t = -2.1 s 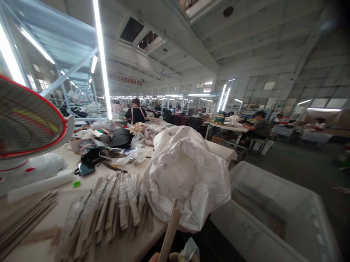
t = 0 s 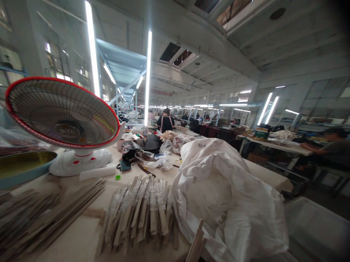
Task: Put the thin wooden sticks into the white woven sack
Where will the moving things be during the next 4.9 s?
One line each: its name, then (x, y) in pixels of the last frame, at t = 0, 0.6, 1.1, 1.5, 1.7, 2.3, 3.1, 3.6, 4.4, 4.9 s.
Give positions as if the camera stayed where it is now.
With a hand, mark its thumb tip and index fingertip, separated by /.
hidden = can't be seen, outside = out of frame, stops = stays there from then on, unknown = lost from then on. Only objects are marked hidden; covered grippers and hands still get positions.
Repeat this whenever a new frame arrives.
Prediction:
bunch of thin wooden sticks: (196, 246) (191, 253) (194, 242) (196, 254) (193, 251) (180, 235) (160, 242) (136, 222) (168, 235) (177, 242)
clear plastic sleeve: hidden (225, 249) (224, 240) (220, 233) (218, 234) (194, 244) (175, 250) (146, 228) hidden hidden
left hand: (202, 230)/(202, 227) outside (192, 261)/outside outside outside outside outside (144, 240)/(141, 245) (166, 261)/outside outside

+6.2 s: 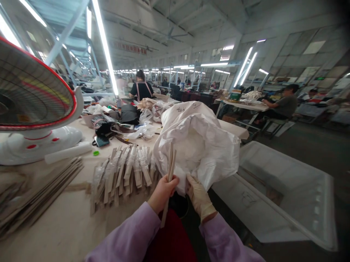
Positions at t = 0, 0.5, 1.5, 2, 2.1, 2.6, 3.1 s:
bunch of thin wooden sticks: (170, 175) (172, 177) (164, 181) (171, 188) (174, 188) (171, 186) (171, 186)
small bunch of clear plastic sleeves: (185, 182) (183, 185) (190, 181) (190, 179) stops
left hand: (180, 178)/(177, 181) (180, 183)/(177, 185) (169, 187)/(171, 189) (171, 197)/(173, 206) (173, 198)/(174, 207) (172, 196)/(171, 205) (172, 197)/(172, 206)
right hand: (187, 175)/(186, 174) (179, 171)/(174, 170) (190, 172)/(192, 176) (191, 167)/(192, 174) (190, 167)/(192, 174) (189, 168)/(190, 173) (189, 169)/(193, 175)

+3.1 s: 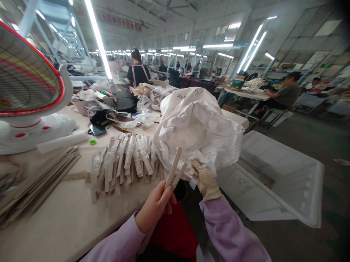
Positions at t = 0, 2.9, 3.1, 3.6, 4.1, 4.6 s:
bunch of thin wooden sticks: (172, 175) (81, 168) (92, 165) (160, 158) (163, 180) (166, 180)
small bunch of clear plastic sleeves: (192, 167) (168, 166) (168, 169) (178, 172) (187, 162) (185, 160)
left hand: (174, 186)/(174, 195) (89, 177)/(89, 178) (108, 178)/(108, 176) (160, 172)/(161, 180) (161, 190)/(166, 200) (162, 192)/(167, 201)
right hand: (191, 158)/(195, 164) (176, 152)/(167, 154) (177, 152)/(167, 154) (177, 162)/(176, 163) (185, 153)/(185, 158) (186, 156)/(186, 158)

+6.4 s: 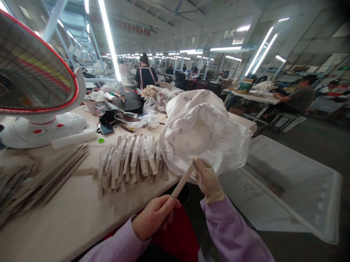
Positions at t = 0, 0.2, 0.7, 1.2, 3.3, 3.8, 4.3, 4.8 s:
bunch of thin wooden sticks: (180, 185) (177, 180) (174, 180) (162, 176) hidden hidden hidden hidden
bunch of thin wooden sticks: hidden hidden hidden hidden hidden (2, 165) (87, 169) (167, 178)
small bunch of clear plastic sleeves: (194, 163) (190, 174) (201, 161) (167, 195) hidden hidden (187, 179) (198, 160)
left hand: (176, 196)/(179, 208) (173, 191)/(176, 203) (165, 190)/(159, 202) (144, 189)/(145, 202) unknown
right hand: (196, 159)/(192, 159) (181, 173)/(178, 173) (191, 162)/(182, 161) (170, 172)/(166, 174) unknown

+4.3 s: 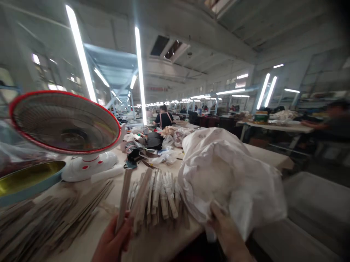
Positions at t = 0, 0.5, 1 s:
bunch of thin wooden sticks: (124, 200) (189, 219) (188, 214)
small bunch of clear plastic sleeves: (211, 222) (220, 200) hidden
left hand: (130, 215)/(130, 214) (184, 237)/(184, 236) (189, 231)/(183, 240)
right hand: (207, 203)/(210, 204) (224, 196)/(221, 199) unknown

